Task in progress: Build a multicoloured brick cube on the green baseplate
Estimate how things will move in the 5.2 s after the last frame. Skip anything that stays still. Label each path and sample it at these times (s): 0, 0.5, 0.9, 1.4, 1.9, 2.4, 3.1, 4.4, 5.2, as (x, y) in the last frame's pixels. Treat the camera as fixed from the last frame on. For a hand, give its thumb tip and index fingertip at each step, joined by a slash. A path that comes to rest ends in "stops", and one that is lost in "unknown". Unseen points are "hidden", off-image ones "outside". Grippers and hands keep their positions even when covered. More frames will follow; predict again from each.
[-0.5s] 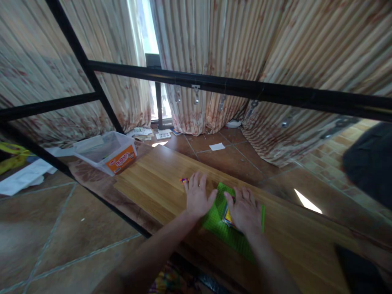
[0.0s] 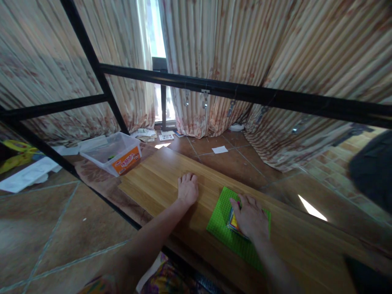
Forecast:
small pile of loose coloured bricks: (181, 178) (172, 173) (165, 169) stops
green baseplate: (239, 227) (237, 224) (239, 223) (237, 223) (235, 220) (232, 249) (232, 250) (232, 246) (232, 246)
multicoloured brick cube: (238, 221) (237, 219) (240, 219) (240, 217) (241, 217) (240, 246) (237, 244) (239, 243) (238, 237)
left hand: (196, 182)/(197, 181) (171, 167)/(171, 168) (183, 174)/(181, 169) (235, 199)/(239, 197) (233, 201)/(237, 203) (231, 225)/(236, 225) (236, 224)/(243, 220) (241, 260)/(233, 236) (230, 234)/(228, 220)
right hand: (233, 200)/(239, 196) (233, 199)/(238, 196) (240, 193)/(238, 193) (259, 214)/(254, 206) (254, 215)/(248, 208) (264, 242)/(248, 229) (254, 234)/(241, 230) (252, 263)/(247, 253) (239, 236)/(246, 227)

